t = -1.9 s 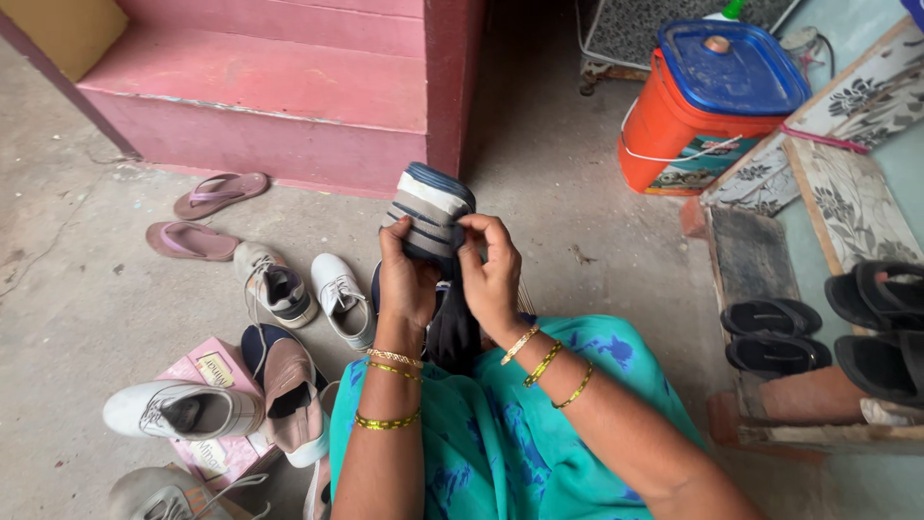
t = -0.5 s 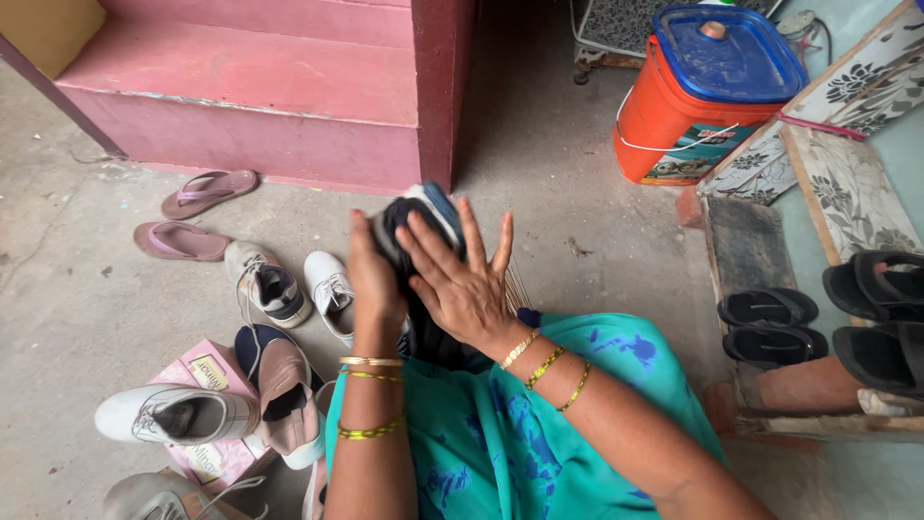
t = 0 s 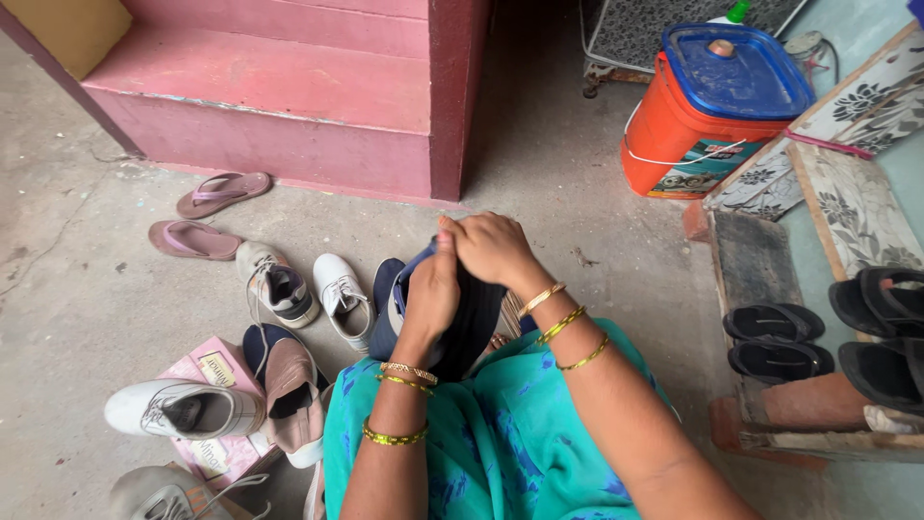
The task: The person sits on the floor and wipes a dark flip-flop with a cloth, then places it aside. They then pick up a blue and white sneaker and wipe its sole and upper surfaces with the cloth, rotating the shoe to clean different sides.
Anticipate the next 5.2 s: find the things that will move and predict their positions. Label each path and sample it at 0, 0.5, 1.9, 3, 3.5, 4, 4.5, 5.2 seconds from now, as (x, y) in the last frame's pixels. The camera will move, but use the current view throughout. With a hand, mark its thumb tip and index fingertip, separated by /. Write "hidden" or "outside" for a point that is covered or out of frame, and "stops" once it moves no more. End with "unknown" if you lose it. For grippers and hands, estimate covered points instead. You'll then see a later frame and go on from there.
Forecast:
navy sneaker with grey strap: (419, 272) (429, 230) (412, 256) (381, 244) (427, 246) (413, 200) (402, 199) (405, 213)
black cloth: (471, 315) (428, 288) (466, 306) (471, 331) (444, 323) (468, 326) (456, 323) (456, 336)
left hand: (440, 234)/(457, 266) (373, 229)/(410, 230) (446, 222)/(455, 255) (445, 248)/(443, 277) (382, 228)/(432, 237) (446, 238)/(453, 244) (410, 215)/(440, 225) (411, 220)/(429, 227)
right hand: (443, 220)/(454, 238) (418, 289)/(409, 241) (465, 223)/(469, 209) (452, 232)/(438, 219) (420, 278)/(415, 243) (462, 224)/(463, 191) (445, 258)/(446, 204) (451, 262)/(451, 208)

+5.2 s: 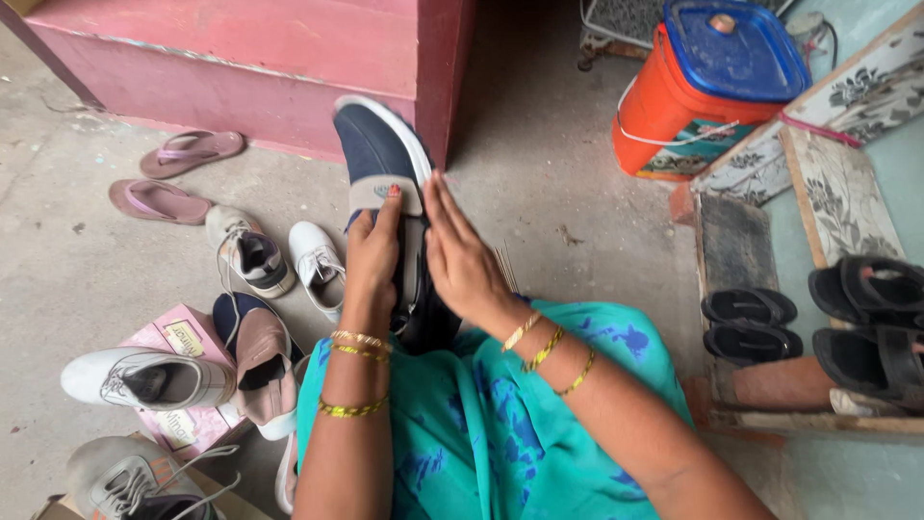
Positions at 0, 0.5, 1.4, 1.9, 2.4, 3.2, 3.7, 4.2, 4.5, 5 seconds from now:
navy sneaker with grey strap: (384, 181) (431, 176) (441, 178) (455, 184) (464, 197) (422, 172) (372, 175) (385, 178) (391, 166) (388, 166)
black cloth: (433, 311) (467, 288) (479, 288) (478, 302) (494, 275) (463, 285) (509, 210) (516, 210) (520, 221) (449, 249)
left hand: (390, 189)/(409, 197) (441, 201)/(436, 229) (464, 209)/(460, 217) (477, 253)/(441, 264) (478, 262)/(480, 235) (455, 228)/(442, 220) (407, 198)/(395, 207) (420, 205)/(400, 218) (437, 209)/(420, 212) (400, 222)/(423, 197)
right hand: (430, 234)/(432, 177) (470, 179)/(499, 142) (479, 178)/(483, 137) (489, 199)/(472, 169) (521, 169)/(519, 160) (481, 210)/(484, 206) (618, 150)/(595, 143) (583, 179)/(539, 159) (582, 188)/(551, 151) (439, 275)/(438, 218)

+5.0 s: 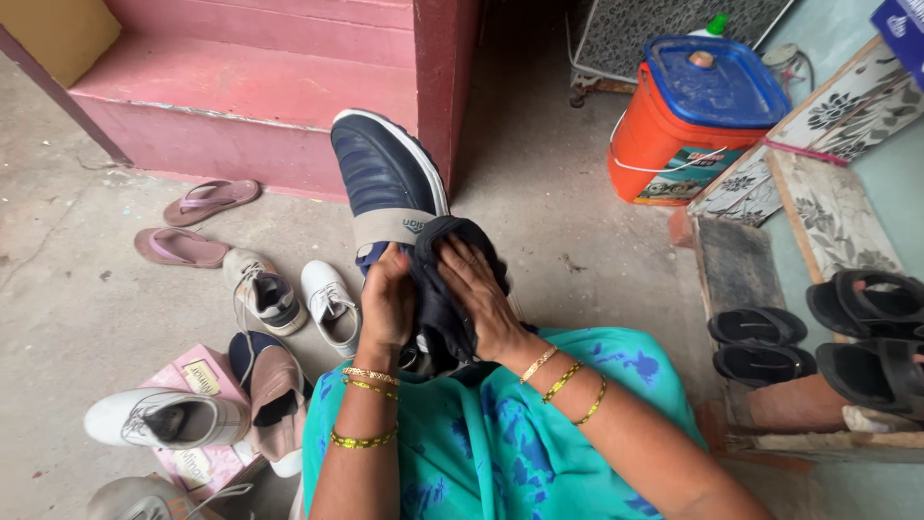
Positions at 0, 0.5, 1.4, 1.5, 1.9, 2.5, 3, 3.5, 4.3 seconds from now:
navy sneaker with grey strap: (390, 207) (422, 217) (445, 214) (448, 216) (450, 218) (391, 220) (376, 258) (370, 261) (388, 275)
black cloth: (450, 282) (487, 260) (490, 238) (497, 237) (511, 234) (462, 250) (469, 235) (459, 269) (472, 281)
left hand: (403, 259)/(425, 234) (494, 288)/(461, 241) (527, 315)/(479, 232) (527, 313)/(482, 229) (400, 246)/(442, 219) (350, 247)/(403, 215) (444, 281)/(438, 301) (464, 299)/(457, 268) (469, 294)/(463, 277)
right hand: (442, 307)/(439, 253) (471, 255)/(472, 217) (482, 225)/(504, 185) (499, 217)/(502, 190) (520, 220)/(515, 196) (466, 273)/(442, 231) (481, 225)/(457, 188) (473, 270)/(420, 249) (463, 308)/(415, 271)

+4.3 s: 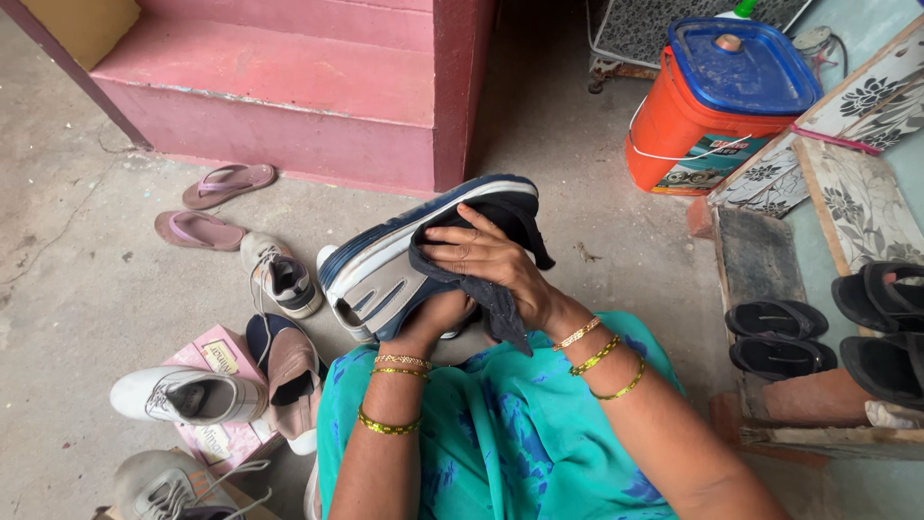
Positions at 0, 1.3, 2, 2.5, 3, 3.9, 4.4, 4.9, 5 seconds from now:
navy sneaker with grey strap: (401, 260) (401, 259) (396, 261) (410, 259) (430, 217) (434, 214) (378, 214) (441, 220) (446, 219)
black cloth: (488, 267) (462, 258) (461, 250) (511, 226) (485, 244) (478, 217) (423, 287) (485, 218) (492, 217)
left hand: (483, 282)/(477, 264) (466, 277)/(448, 236) (469, 273)/(456, 246) (487, 271)/(468, 270) (355, 231)/(406, 204) (414, 228)/(447, 220) (336, 232)/(378, 200) (411, 236)/(464, 214) (417, 238)/(461, 214)
right hand: (479, 294)/(430, 257) (459, 238)/(450, 188) (457, 234)/(446, 183) (521, 192)/(502, 177) (476, 230)/(495, 184) (476, 202)/(491, 161) (429, 321)/(418, 266) (485, 194)/(493, 144) (494, 187)/(502, 139)

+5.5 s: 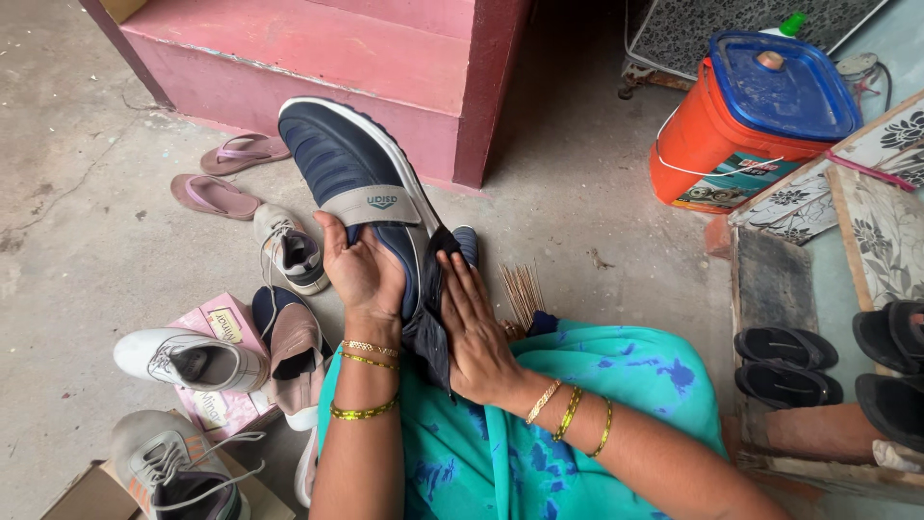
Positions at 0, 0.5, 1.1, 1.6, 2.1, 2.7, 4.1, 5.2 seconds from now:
navy sneaker with grey strap: (368, 195) (426, 201) (375, 196) (437, 199) (397, 187) (453, 200) (432, 173) (413, 172)
black cloth: (432, 311) (474, 280) (438, 295) (497, 265) (470, 230) (501, 217) (487, 260) (470, 268)
left hand: (313, 212)/(355, 179) (389, 216)/(441, 184) (328, 214)/(375, 179) (470, 224)/(493, 215) (409, 208)/(416, 195) (446, 215)/(481, 205) (465, 226)/(445, 237) (454, 220)/(429, 238)
right hand: (435, 327)/(440, 265) (473, 235)/(499, 190) (434, 293)/(456, 231) (495, 220)/(518, 205) (455, 270)/(458, 218) (508, 233)/(516, 213) (498, 223)/(494, 201) (473, 267)/(475, 247)

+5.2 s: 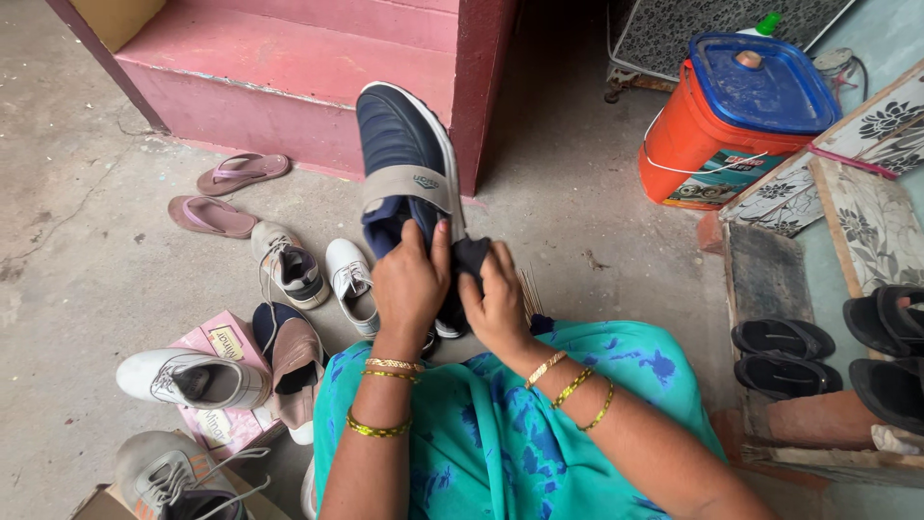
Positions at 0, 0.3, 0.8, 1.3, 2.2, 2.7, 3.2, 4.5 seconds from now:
navy sneaker with grey strap: (409, 181) (485, 203) (432, 193) (371, 187) (411, 42) (386, 42) (426, 98) (466, 230)
black cloth: (468, 272) (529, 248) (483, 315) (569, 248) (565, 254) (557, 248) (555, 217) (537, 237)
left hand: (450, 226)/(427, 244) (506, 257)/(477, 265) (434, 223)/(421, 245) (310, 220)/(355, 202) (399, 67)/(409, 44) (393, 79)/(412, 61) (406, 115)/(415, 116) (468, 294)/(477, 272)
right hand: (471, 271)/(472, 251) (540, 200)/(543, 193) (501, 257)/(496, 251) (618, 199)/(608, 190) (591, 223)/(581, 212) (582, 215)/(570, 206) (606, 175)/(586, 166) (551, 182)/(563, 172)

